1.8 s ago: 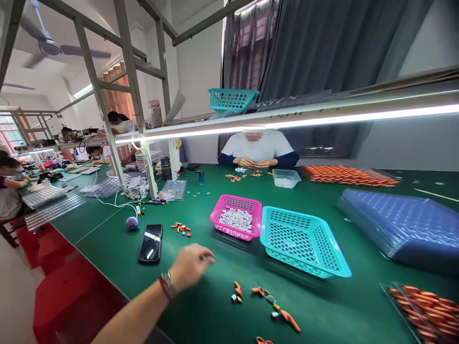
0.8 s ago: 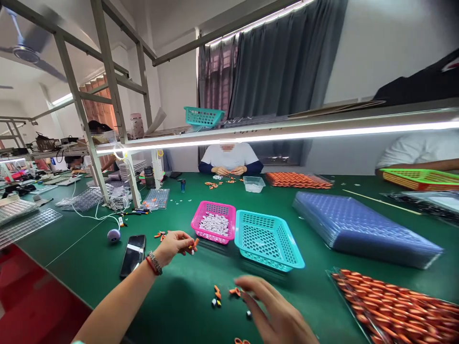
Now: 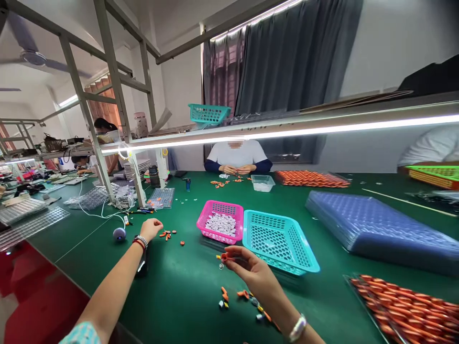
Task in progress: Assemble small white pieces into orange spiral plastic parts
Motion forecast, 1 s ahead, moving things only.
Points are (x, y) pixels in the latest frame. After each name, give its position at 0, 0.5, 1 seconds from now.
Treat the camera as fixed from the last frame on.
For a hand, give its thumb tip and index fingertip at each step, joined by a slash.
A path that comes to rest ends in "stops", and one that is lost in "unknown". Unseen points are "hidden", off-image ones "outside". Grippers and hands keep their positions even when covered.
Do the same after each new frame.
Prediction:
left hand: (165, 223)/(165, 223) (171, 233)/(169, 232) (179, 239)/(178, 237)

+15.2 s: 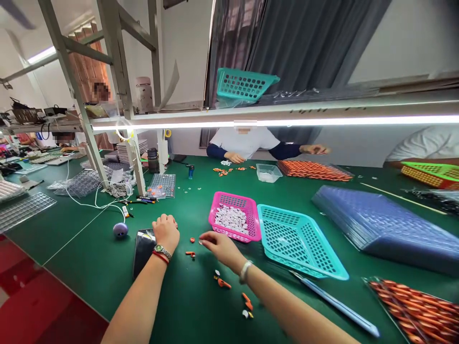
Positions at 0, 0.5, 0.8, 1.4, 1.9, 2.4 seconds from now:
small round white and orange cap: (210, 249) (188, 227) stops
orange earbud-shaped part: (190, 254) (190, 254) (190, 254) (190, 252) (198, 257) (208, 264)
orange earbud-shaped part with round end: hidden hidden hidden (171, 228) (175, 234) (178, 237)
right hand: (198, 240)/(198, 241) (197, 239)/(196, 238) (217, 276)/(211, 271) (188, 250)/(190, 251) (213, 278)/(220, 275) (202, 256)/(210, 264)

